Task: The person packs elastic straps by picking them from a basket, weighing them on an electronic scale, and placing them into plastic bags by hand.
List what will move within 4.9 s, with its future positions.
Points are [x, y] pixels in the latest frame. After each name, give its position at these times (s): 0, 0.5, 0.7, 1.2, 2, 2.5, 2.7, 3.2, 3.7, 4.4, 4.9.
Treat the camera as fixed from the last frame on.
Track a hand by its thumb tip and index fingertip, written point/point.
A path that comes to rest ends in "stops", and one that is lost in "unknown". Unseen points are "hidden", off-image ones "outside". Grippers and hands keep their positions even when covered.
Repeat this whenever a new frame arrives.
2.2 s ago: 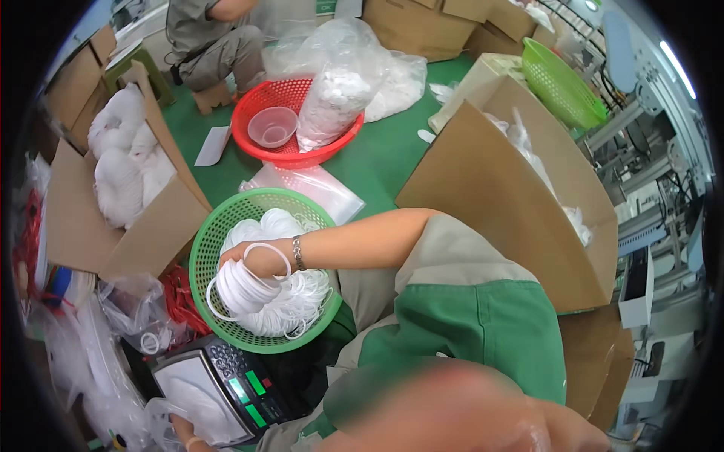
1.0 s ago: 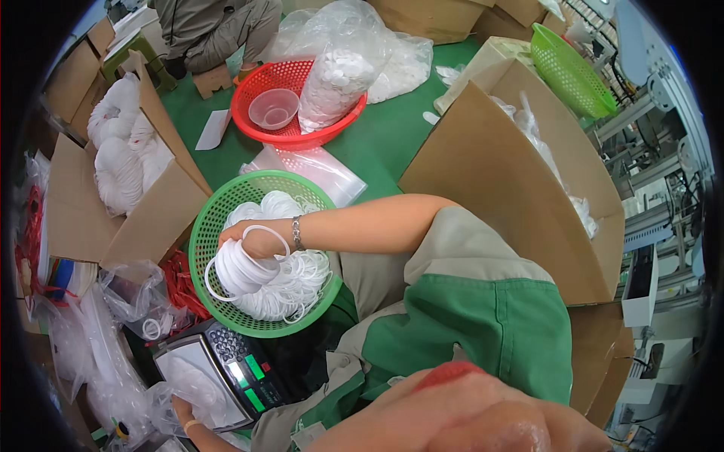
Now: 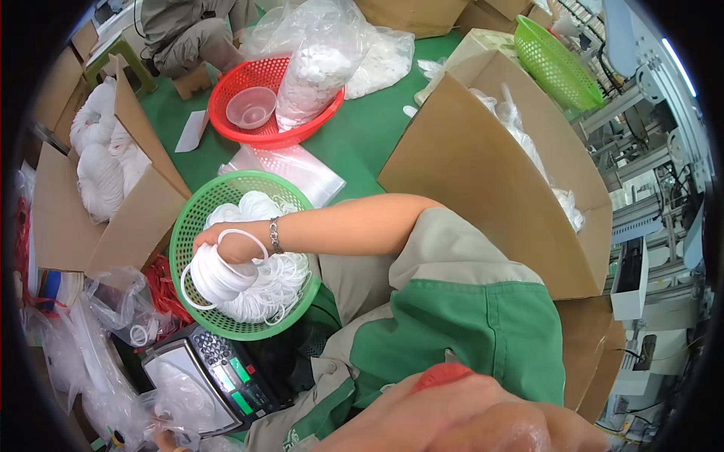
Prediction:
large bundle of white elastic loops: [218, 275] [227, 261] [222, 269] [248, 334] [298, 357] [293, 354] [281, 347] [270, 335] [262, 324] [257, 319] [233, 332]
clear plastic bag of elastic loops: [175, 403] [168, 408] [170, 413] [178, 407] [178, 407] [178, 407] [178, 407] [179, 406] [180, 400] [173, 428] [188, 448]
left hand: [160, 411]/[156, 410] outside outside [228, 353]/[206, 328] [308, 381]/[265, 350] [291, 389]/[248, 359] [146, 432]/[140, 425] [186, 407]/[182, 404] [182, 396]/[177, 393] outside [209, 363]/[203, 342]
right hand: [216, 268]/[197, 265] [217, 260]/[208, 254] [209, 266]/[198, 260] [238, 333]/[228, 325] [293, 351]/[283, 352] [288, 358]/[273, 361] [275, 350]/[262, 347] [265, 341]/[251, 334] [256, 327]/[242, 322] [241, 330]/[234, 324] [221, 332]/[206, 328]

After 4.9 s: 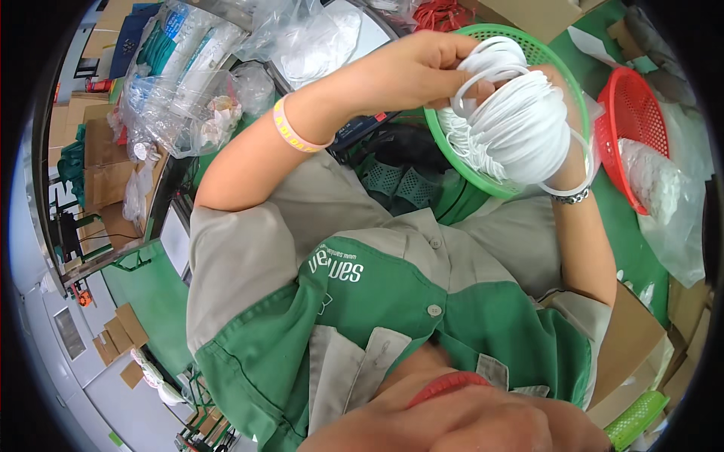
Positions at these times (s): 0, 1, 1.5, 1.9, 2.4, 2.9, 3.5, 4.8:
large bundle of white elastic loops: [520, 124] [539, 118] [535, 115] [530, 94] [533, 97] [529, 89] [535, 92] [510, 106]
clear plastic bag of elastic loops: [303, 40] [309, 40] [319, 41] [294, 46] [303, 44] [299, 43] [250, 60] [306, 43]
left hand: [487, 87]/[502, 81] [302, 44]/[301, 41] [317, 37]/[315, 39] [287, 36]/[284, 37] [298, 50]/[292, 48] [282, 38]/[280, 41] [209, 54]/[208, 46] [495, 51]/[502, 57]
right hand: [508, 104]/[505, 83] [542, 97]/[535, 83] [542, 104]/[546, 84] [535, 92]/[537, 74] [540, 93]/[545, 76] [541, 87]/[535, 69] [560, 85]/[539, 73] [509, 76]/[502, 57]

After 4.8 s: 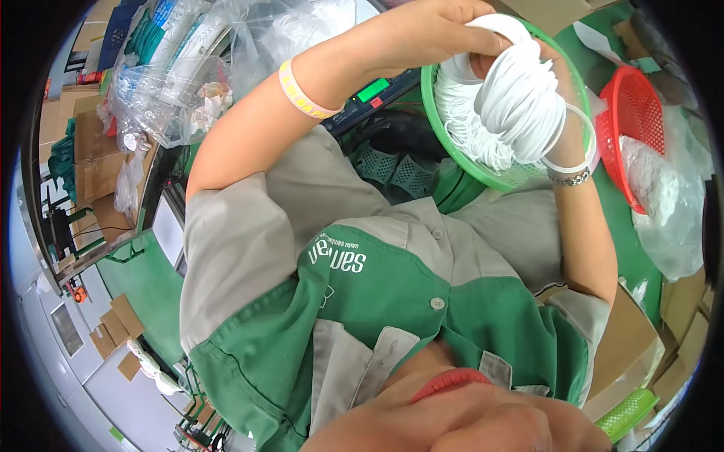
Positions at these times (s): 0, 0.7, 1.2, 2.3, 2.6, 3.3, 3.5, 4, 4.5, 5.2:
large bundle of white elastic loops: [520, 102] [520, 89] [522, 80] [533, 84] [568, 110] [517, 75] [534, 87] [527, 75] [524, 76] [562, 96]
clear plastic bag of elastic loops: [288, 40] [288, 40] [288, 40] [288, 40] [288, 40] [288, 40] [364, 28] [382, 21] [368, 20] [378, 30]
small bunch of white elastic loops: [489, 36] [478, 56] [486, 44] outside outside outside outside outside hidden hidden
left hand: [511, 44]/[517, 51] [482, 40]/[497, 51] [493, 47]/[498, 47] outside outside [273, 17]/[274, 7] [303, 21]/[309, 8] [311, 2]/outside [296, 1]/outside [304, 18]/outside
right hand: [520, 71]/[513, 50] [526, 71]/[513, 53] [536, 69]/[518, 53] [550, 78]/[540, 52] [585, 91]/[558, 62] [544, 66]/[518, 52] [556, 87]/[555, 71] [555, 65]/[545, 55] [554, 61]/[539, 51] [582, 82]/[573, 72]

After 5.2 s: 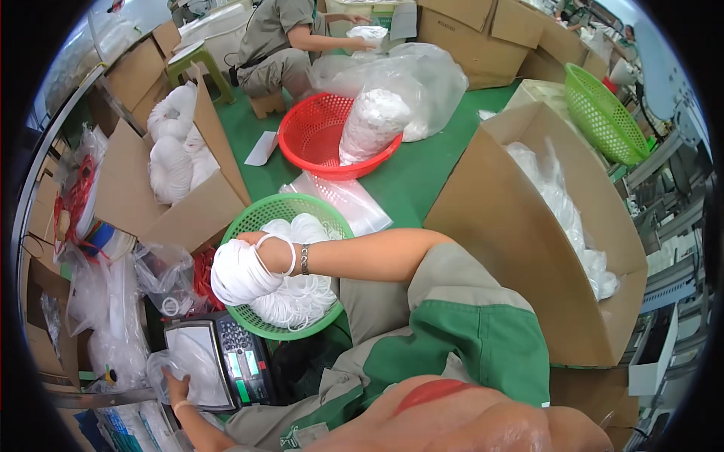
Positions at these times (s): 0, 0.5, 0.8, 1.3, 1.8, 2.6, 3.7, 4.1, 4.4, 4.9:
large bundle of white elastic loops: [243, 271] [276, 230] [274, 230] [272, 230] [274, 226] [275, 225] [279, 207] [275, 205] [286, 181] [304, 248]
clear plastic bag of elastic loops: [187, 371] [174, 377] [178, 405] [185, 400] [187, 400] [180, 389] outside outside outside outside
left hand: [182, 375]/[157, 363] [164, 371]/[162, 369] [171, 398]/[174, 401] [164, 407]/[167, 409] [165, 405]/[168, 409] [187, 409]/[186, 413] unknown
right hand: [234, 253]/[228, 257] [259, 260]/[244, 254] [258, 256]/[240, 250] [257, 266]/[244, 261] [256, 251]/[244, 249] [258, 253]/[242, 249] [265, 234]/[246, 223] [255, 215]/[237, 205] [252, 202]/[247, 190] [309, 237]/[293, 230]

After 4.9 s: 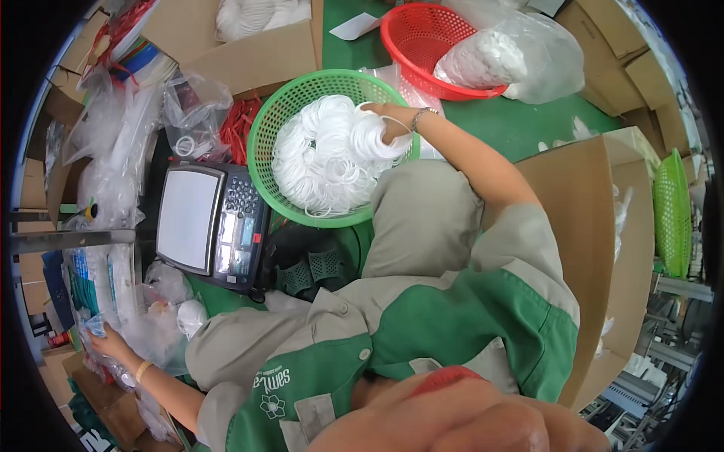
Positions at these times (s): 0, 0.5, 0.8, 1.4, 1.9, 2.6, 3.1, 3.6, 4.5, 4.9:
clear plastic bag: hidden hidden [416, 107] [438, 70] [457, 54] [273, 254] [259, 237] [248, 273] [297, 259] [289, 262]
thick handful of white elastic loops: hidden hidden hidden hidden hidden hidden hidden hidden [337, 122] [347, 103]
white elastic ring: hidden hidden hidden [467, 63] outside hidden hidden hidden hidden hidden
left hand: [101, 320]/[86, 324] [187, 242]/[182, 220] [195, 235]/[189, 218] [202, 230]/[195, 213] [297, 126]/[315, 114] [270, 210]/[257, 240] [190, 258]/[191, 243] [233, 295]/[230, 262] [241, 274]/[253, 258] [237, 272]/[242, 234]
right hand: [387, 128]/[372, 112] [429, 108]/[426, 111] [407, 101]/[400, 103] [477, 66]/[468, 61] outside [286, 258]/[283, 251] [300, 177]/[304, 172] [353, 160]/[339, 119] [346, 167]/[340, 146] [352, 104]/[366, 83]

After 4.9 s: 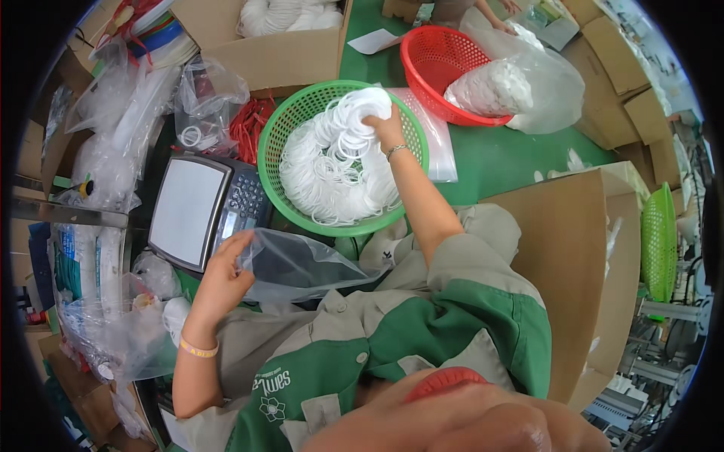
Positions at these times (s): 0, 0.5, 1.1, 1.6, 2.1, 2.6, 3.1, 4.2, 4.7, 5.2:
clear plastic bag: [300, 268] [272, 266] [269, 255] [224, 277] [198, 267] [200, 237] [258, 247] [266, 222] [302, 238] [274, 228]
thick handful of white elastic loops: [360, 116] [258, 211] [275, 251] [233, 261] [219, 257] [238, 249] [231, 242] hidden hidden hidden
handful of white elastic loops: hidden hidden hidden hidden hidden hidden hidden [373, 114] [301, 242] [281, 241]
left hand: [244, 274]/[252, 235] [237, 264]/[220, 206] [246, 270]/[234, 211] [164, 249]/[147, 216] [137, 252]/[120, 222] [142, 269]/[125, 226] [207, 316]/[174, 233] [227, 252]/[214, 191] [281, 283]/[276, 211] [233, 262]/[219, 196]
right hand: [365, 118]/[379, 99] [271, 210]/[253, 178] [280, 252]/[264, 220] [300, 252]/[303, 256] [306, 283]/[294, 281] [310, 282]/[304, 280] [391, 204]/[357, 182] [375, 110]/[370, 95] [320, 253]/[302, 246] [336, 125]/[332, 116]

